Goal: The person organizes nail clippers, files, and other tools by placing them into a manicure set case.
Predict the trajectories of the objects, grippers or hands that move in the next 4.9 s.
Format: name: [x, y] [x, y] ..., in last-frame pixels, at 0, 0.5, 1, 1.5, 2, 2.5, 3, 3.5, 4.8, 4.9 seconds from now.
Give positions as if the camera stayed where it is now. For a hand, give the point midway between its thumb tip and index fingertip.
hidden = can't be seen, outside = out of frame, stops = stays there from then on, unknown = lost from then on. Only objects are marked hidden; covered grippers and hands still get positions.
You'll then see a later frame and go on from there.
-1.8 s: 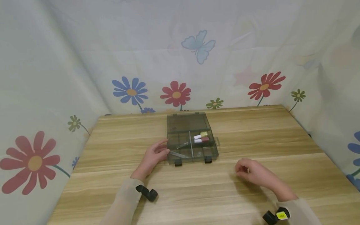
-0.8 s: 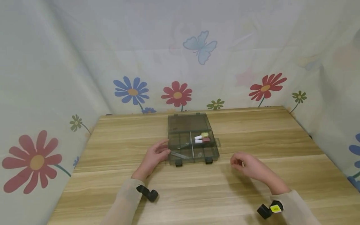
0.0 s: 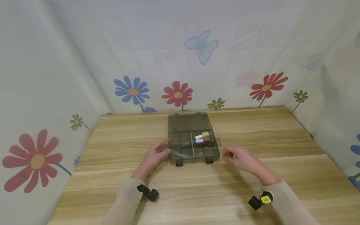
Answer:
small clear nail tip: [223, 157] [216, 153] [210, 151] [205, 150] [204, 148] [204, 147] hidden hidden hidden hidden
right hand: [218, 157] [212, 153] [205, 151] [200, 149] [199, 148] [200, 146] [203, 146] [206, 146] [215, 147] [216, 147]

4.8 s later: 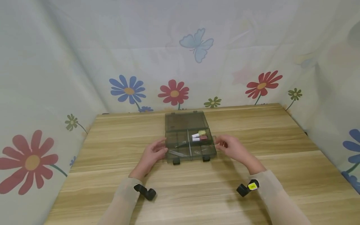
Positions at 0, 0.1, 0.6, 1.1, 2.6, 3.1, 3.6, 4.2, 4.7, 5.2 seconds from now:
right hand: [212, 145] [213, 145] [221, 146] [228, 146] [248, 148] [259, 147] [265, 147] [270, 149] [270, 151] [269, 155]

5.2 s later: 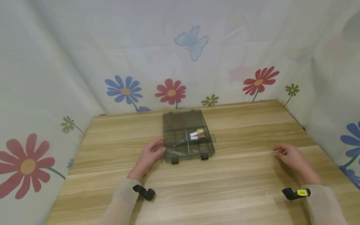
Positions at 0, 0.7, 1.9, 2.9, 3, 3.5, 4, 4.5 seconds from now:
small clear nail tip: [274, 155] [272, 154] [267, 151] [260, 144] [259, 144] [254, 139] [246, 135] [239, 134]
right hand: [268, 151] [267, 153] [262, 149] [255, 144] [254, 143] [248, 139] [241, 136] [235, 135]

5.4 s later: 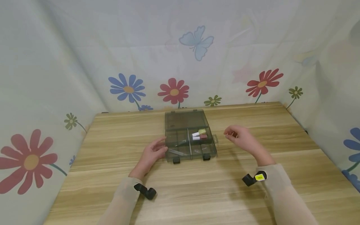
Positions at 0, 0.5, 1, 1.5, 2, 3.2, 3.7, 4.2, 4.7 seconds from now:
small clear nail tip: [225, 135] [216, 137] [208, 139] hidden hidden hidden hidden hidden hidden
right hand: [220, 135] [212, 137] [205, 139] [204, 140] [208, 140] [220, 144] [230, 145] [235, 147] [240, 153]

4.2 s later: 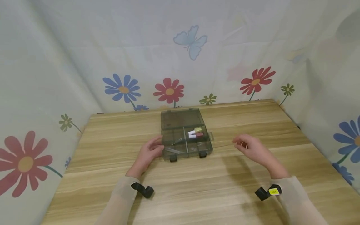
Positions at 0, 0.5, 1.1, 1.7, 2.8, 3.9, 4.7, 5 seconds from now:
small clear nail tip: hidden hidden hidden hidden [259, 184] [259, 184] [257, 174] [254, 170]
right hand: [229, 144] [235, 150] [242, 155] [249, 163] [252, 182] [255, 185] [251, 173] [249, 168]

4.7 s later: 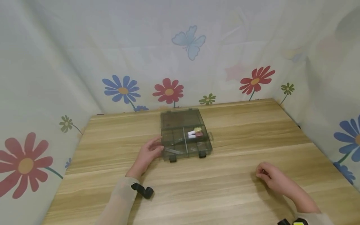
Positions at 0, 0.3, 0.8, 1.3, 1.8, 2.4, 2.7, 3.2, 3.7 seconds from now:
small clear nail tip: [256, 174] [254, 170] [249, 165] [246, 157] [240, 150] [232, 144] [229, 141] [220, 138] [212, 137]
right hand: [251, 173] [249, 168] [244, 164] [241, 157] [235, 150] [228, 144] [224, 142] [215, 138] [208, 138]

